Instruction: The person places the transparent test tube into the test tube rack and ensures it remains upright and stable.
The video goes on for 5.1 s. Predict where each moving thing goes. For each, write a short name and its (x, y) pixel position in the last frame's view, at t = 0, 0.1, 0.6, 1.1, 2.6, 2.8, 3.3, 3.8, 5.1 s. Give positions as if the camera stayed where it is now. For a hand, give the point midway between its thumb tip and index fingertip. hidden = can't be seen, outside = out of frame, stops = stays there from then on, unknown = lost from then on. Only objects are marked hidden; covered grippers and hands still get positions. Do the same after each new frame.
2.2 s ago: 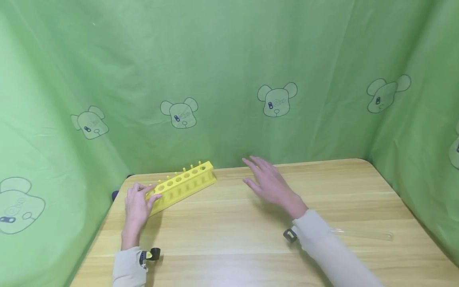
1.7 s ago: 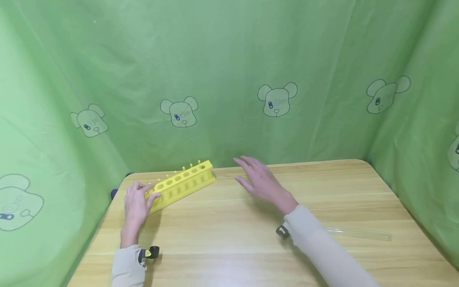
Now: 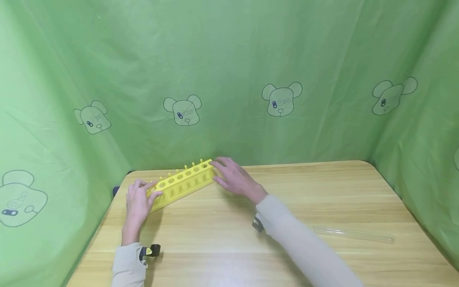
right hand: (223, 170) (221, 170) (215, 170) (209, 172) (204, 171) (204, 171) stops

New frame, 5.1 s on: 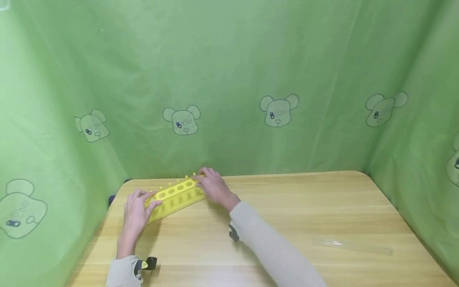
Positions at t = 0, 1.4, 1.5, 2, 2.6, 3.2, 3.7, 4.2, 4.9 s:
yellow test tube rack: (177, 198) (180, 198) (180, 198) (181, 197) (182, 198) (184, 197) (186, 198) (187, 198) (191, 199)
left hand: (171, 196) (174, 195) (174, 195) (174, 195) (176, 196) (177, 196) (179, 196) (181, 196) (184, 197)
right hand: (206, 181) (208, 181) (208, 181) (210, 181) (210, 182) (213, 183) (215, 184) (217, 184) (221, 186)

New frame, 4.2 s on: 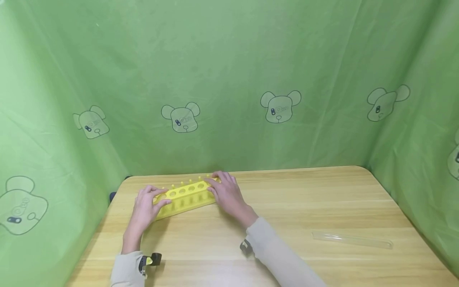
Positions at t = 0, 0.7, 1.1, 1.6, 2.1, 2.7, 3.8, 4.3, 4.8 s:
yellow test tube rack: (188, 197) (191, 197) (193, 198) (195, 198) (197, 198) (201, 199) (206, 200) (210, 200) (215, 200)
left hand: (181, 195) (185, 195) (186, 196) (189, 196) (191, 197) (194, 197) (199, 198) (203, 198) (208, 198)
right hand: (217, 182) (222, 184) (223, 185) (226, 186) (229, 187) (232, 188) (237, 189) (242, 190) (247, 191)

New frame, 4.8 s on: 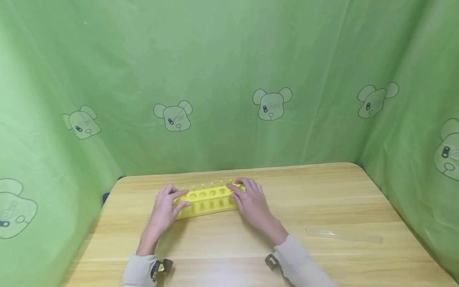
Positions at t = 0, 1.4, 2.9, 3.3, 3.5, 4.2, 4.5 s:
yellow test tube rack: (209, 199) (219, 198) (233, 195) stops
left hand: (202, 197) (212, 195) (226, 191) stops
right hand: (240, 188) (251, 189) (266, 187) stops

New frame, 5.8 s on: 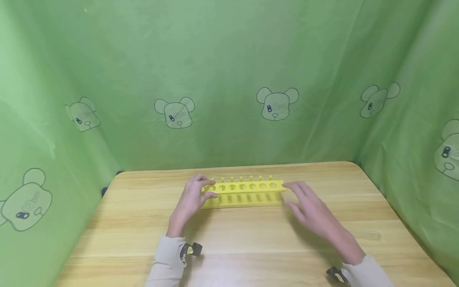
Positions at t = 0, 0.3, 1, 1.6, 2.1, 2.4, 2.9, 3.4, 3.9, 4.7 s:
transparent test tube: (342, 232) (342, 232) (342, 232) (342, 232) (343, 233) (344, 233) (343, 232) (342, 224) (343, 218) (342, 208)
right hand: (296, 193) (304, 199) (315, 215) (324, 227) (329, 229) (330, 229) (330, 227) (328, 216) (330, 207) (329, 193)

